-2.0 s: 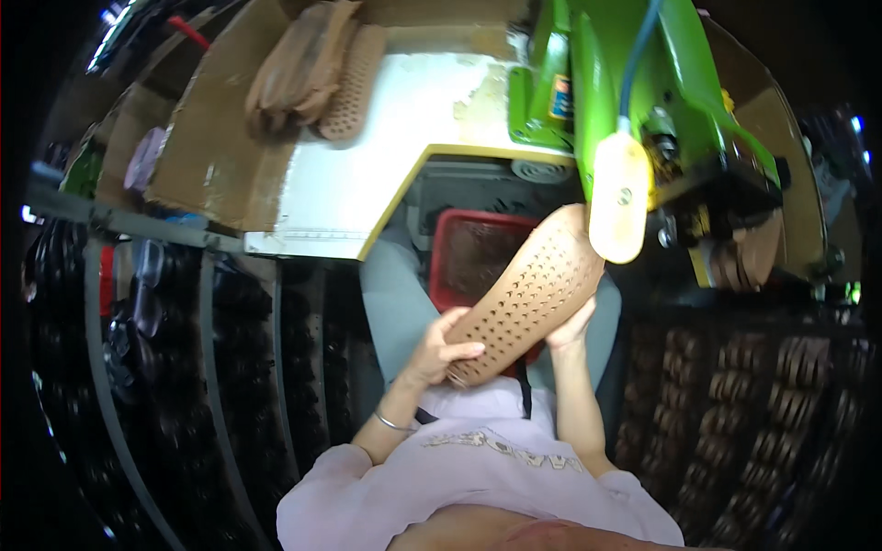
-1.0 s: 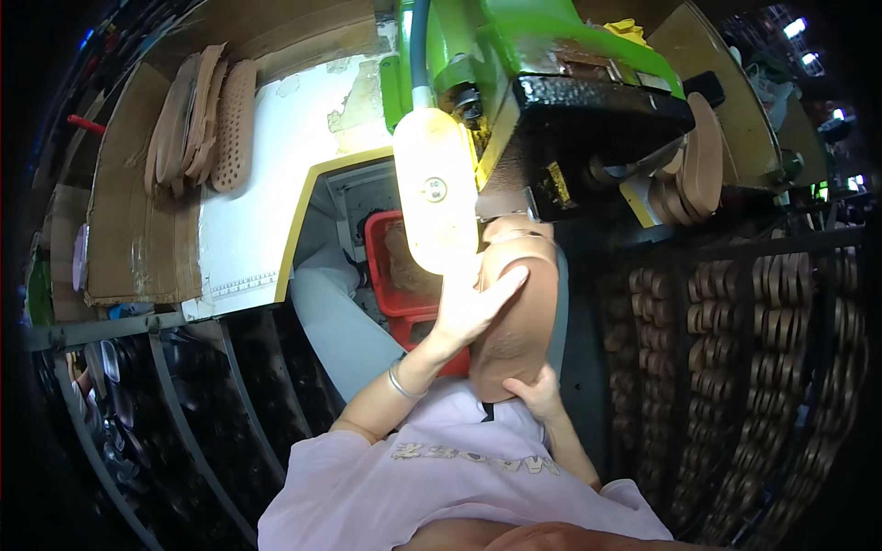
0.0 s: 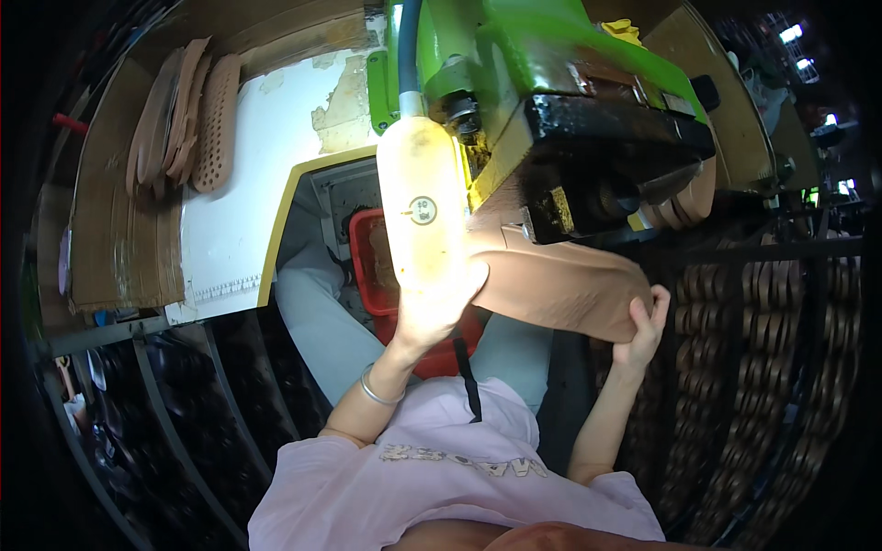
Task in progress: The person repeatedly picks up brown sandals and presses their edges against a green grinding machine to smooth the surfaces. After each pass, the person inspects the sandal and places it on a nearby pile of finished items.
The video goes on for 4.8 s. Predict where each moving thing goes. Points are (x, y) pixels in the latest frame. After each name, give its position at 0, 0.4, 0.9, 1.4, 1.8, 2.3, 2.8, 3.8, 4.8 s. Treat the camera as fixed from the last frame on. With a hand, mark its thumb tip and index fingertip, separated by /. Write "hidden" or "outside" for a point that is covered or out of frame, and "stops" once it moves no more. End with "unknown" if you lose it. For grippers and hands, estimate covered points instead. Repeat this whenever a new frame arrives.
brown sandal sole: (549, 287) (524, 269) (435, 293) (458, 323) (489, 312) (559, 277) (529, 272) (436, 321) (419, 301)
left hand: (472, 271)/(472, 250) (449, 281)/(444, 249) (356, 314)/(353, 289) (458, 299)/(456, 266) (454, 284)/(447, 259) (489, 276)/(484, 240) (441, 269)/(439, 247) (380, 379)/(374, 363) (393, 288)/(361, 260)
right hand: (636, 301)/(651, 288) (630, 241)/(643, 228) (557, 247)/(566, 207) (473, 242)/(503, 199) (508, 374)/(511, 350) (650, 276)/(658, 260) (633, 221)/(635, 205) (468, 257)/(481, 228) (513, 260)/(519, 246)

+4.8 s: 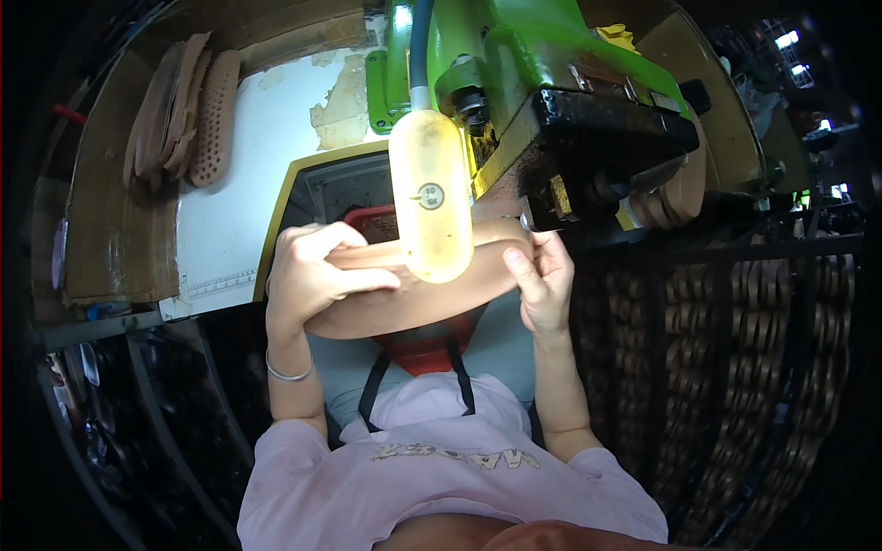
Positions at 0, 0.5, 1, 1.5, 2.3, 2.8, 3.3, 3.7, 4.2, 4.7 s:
brown sandal sole: (418, 292) (438, 320) (391, 276) (282, 114) (272, 114) stops
brown sandal sole: (215, 118) (215, 118) (215, 118) (189, 126) (459, 309) (492, 317) (546, 280) (508, 263) (406, 291) (445, 324)
left hand: (390, 281)/(358, 253) (427, 296)/(406, 262) (208, 189)/(196, 190) (193, 181)/(187, 188) (448, 273)/(443, 247) (453, 263)/(456, 244) (469, 274)/(470, 247) (426, 276)/(422, 249) (321, 324)/(322, 301) (451, 304)/(445, 266)
right hand: (508, 254)/(513, 241) (442, 269)/(483, 251) (487, 265)/(483, 250) (292, 170)/(312, 153) (478, 367)/(477, 344) (510, 395)/(511, 374) (642, 283)/(650, 271) (613, 212)/(624, 192) (526, 236)/(529, 205) (475, 237)/(487, 200)

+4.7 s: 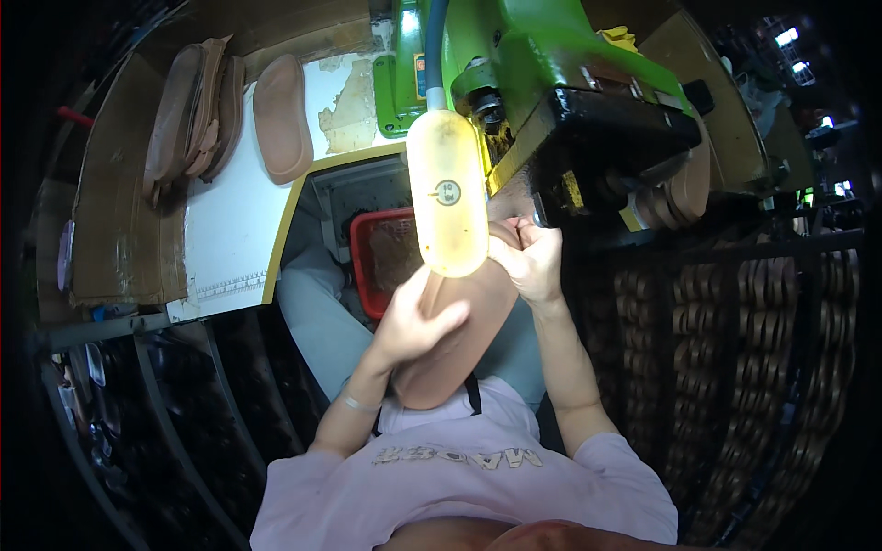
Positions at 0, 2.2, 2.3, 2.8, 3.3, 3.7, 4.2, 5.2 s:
brown sandal sole: (456, 324) (484, 293) (469, 295) (408, 304) (474, 309) (484, 312) (507, 311) (518, 296)
left hand: (461, 306)/(454, 268) (446, 262)/(436, 245) (432, 258)/(423, 245) (342, 302)/(334, 305) (485, 273)/(477, 244) (459, 271)/(454, 248) (490, 265)/(483, 237) (451, 272)/(446, 238)
right hand: (483, 240)/(495, 203) (593, 218)/(595, 209) (585, 225)/(585, 215) (493, 250)/(497, 233) (504, 265)/(534, 234) (491, 292)/(515, 258) (507, 379)/(510, 353) (605, 317)/(609, 305)

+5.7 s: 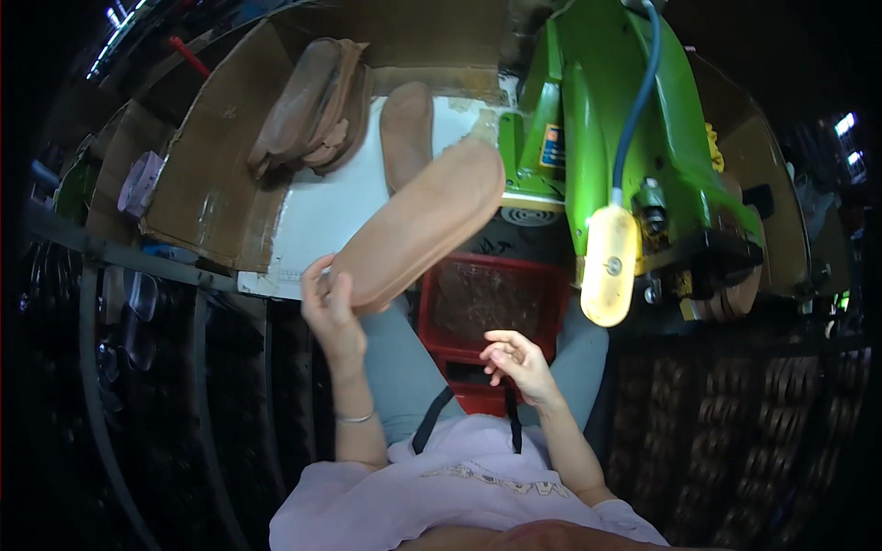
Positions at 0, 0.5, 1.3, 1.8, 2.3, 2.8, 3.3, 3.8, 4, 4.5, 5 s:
brown sandal sole: (407, 132) (402, 135) (394, 144) (394, 144) (394, 144) (394, 144) (392, 132) (423, 248) (438, 255) (428, 257) (394, 151)
brown sandal sole: (418, 225) (454, 139) (463, 141) stops
dark-stained brown sandal sole: (299, 96) (299, 96) (281, 140) (526, 380) (524, 356) (306, 235) (311, 239) stops
left hand: (352, 270)/(344, 253) (434, 185)/(416, 165) (268, 188)/(247, 178) (497, 394)/(486, 344) (505, 319)/(497, 303) (269, 277)/(242, 288) (411, 182)/(389, 156) (406, 343)/(386, 304) (421, 352)/(400, 314) (424, 357)/(401, 323) (408, 225)/(392, 197)
right hand: (497, 350)/(490, 336) (456, 212)/(483, 177) (447, 263)/(461, 233) (576, 406)/(575, 377) (556, 418)/(554, 400) (466, 276)/(462, 275) (461, 212)/(454, 228) (433, 313)/(425, 300) (442, 323)/(438, 310) (440, 324)/(439, 321) (456, 318)/(452, 321)

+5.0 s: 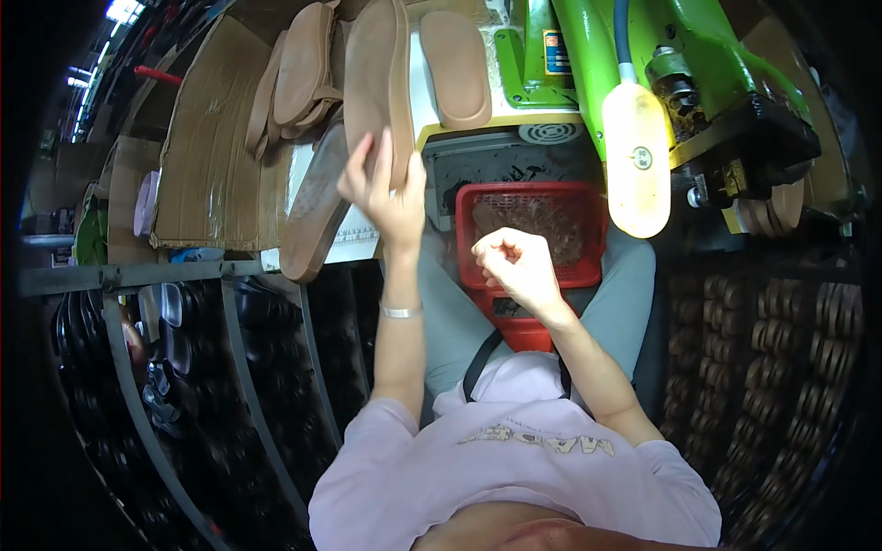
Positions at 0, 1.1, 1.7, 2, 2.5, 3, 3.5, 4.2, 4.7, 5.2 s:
brown sandal sole: (456, 69) (461, 248) (615, 292) (609, 295) (615, 296) (627, 304) (586, 275) (464, 244) (456, 71) (456, 71)
left hand: (413, 162)/(388, 137) (446, 257)/(408, 250) (620, 243)/(616, 226) (606, 233)/(607, 220) (605, 243)/(600, 237) (595, 244)/(595, 232) (563, 258)/(553, 236) (373, 236)/(363, 203) (475, 134)/(455, 136) (323, 263)/(287, 244)
right hand: (484, 253)/(480, 256) (558, 282)/(579, 230) (588, 357)/(588, 338) (590, 379)/(593, 353) (616, 369)/(625, 349) (650, 381)/(661, 371) (628, 311)/(632, 299) (597, 309)/(593, 302) (601, 306)/(597, 299) (570, 293)/(566, 287)

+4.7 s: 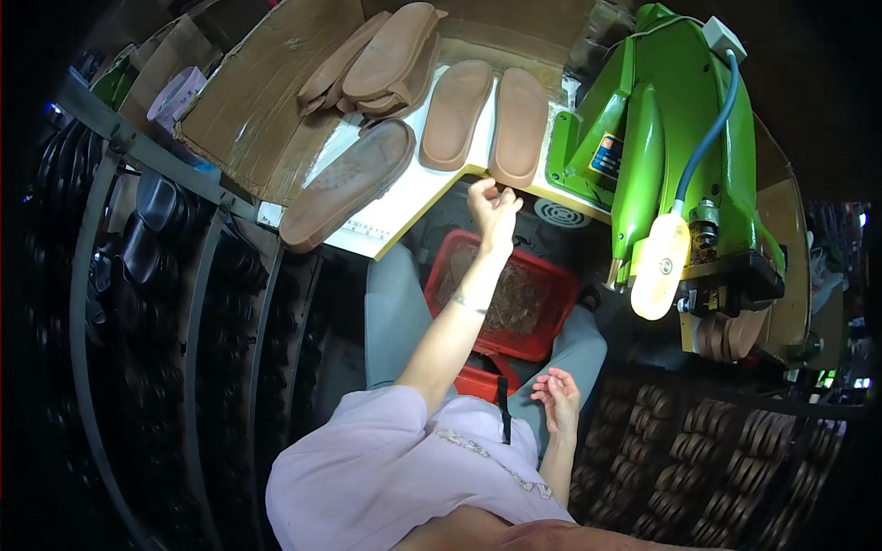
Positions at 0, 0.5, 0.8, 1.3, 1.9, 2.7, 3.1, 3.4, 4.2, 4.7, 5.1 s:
dark-stained brown sandal sole: (347, 183) (356, 176) (378, 286) (562, 378) (566, 374) (629, 344) (571, 331) (532, 331) (572, 375) (576, 383) (615, 362)
left hand: (517, 189)/(497, 182) (329, 234)/(306, 198) (330, 349)/(300, 290) (573, 351)/(579, 322) (591, 312)/(595, 305) (588, 330)/(595, 308) (531, 311)/(536, 285) (459, 316)/(461, 293) (592, 323)/(593, 313) (580, 320)/(582, 306) (573, 315)/(578, 293)
right hand: (554, 378)/(552, 371) (533, 357)/(530, 350) (551, 348)/(522, 331) (554, 429)/(568, 412) (541, 442)/(560, 428) (710, 339)/(723, 327) (672, 323)/(681, 304) (628, 322)/(636, 297) (528, 429)/(541, 404) (547, 450)/(559, 433) (659, 406)/(663, 392)

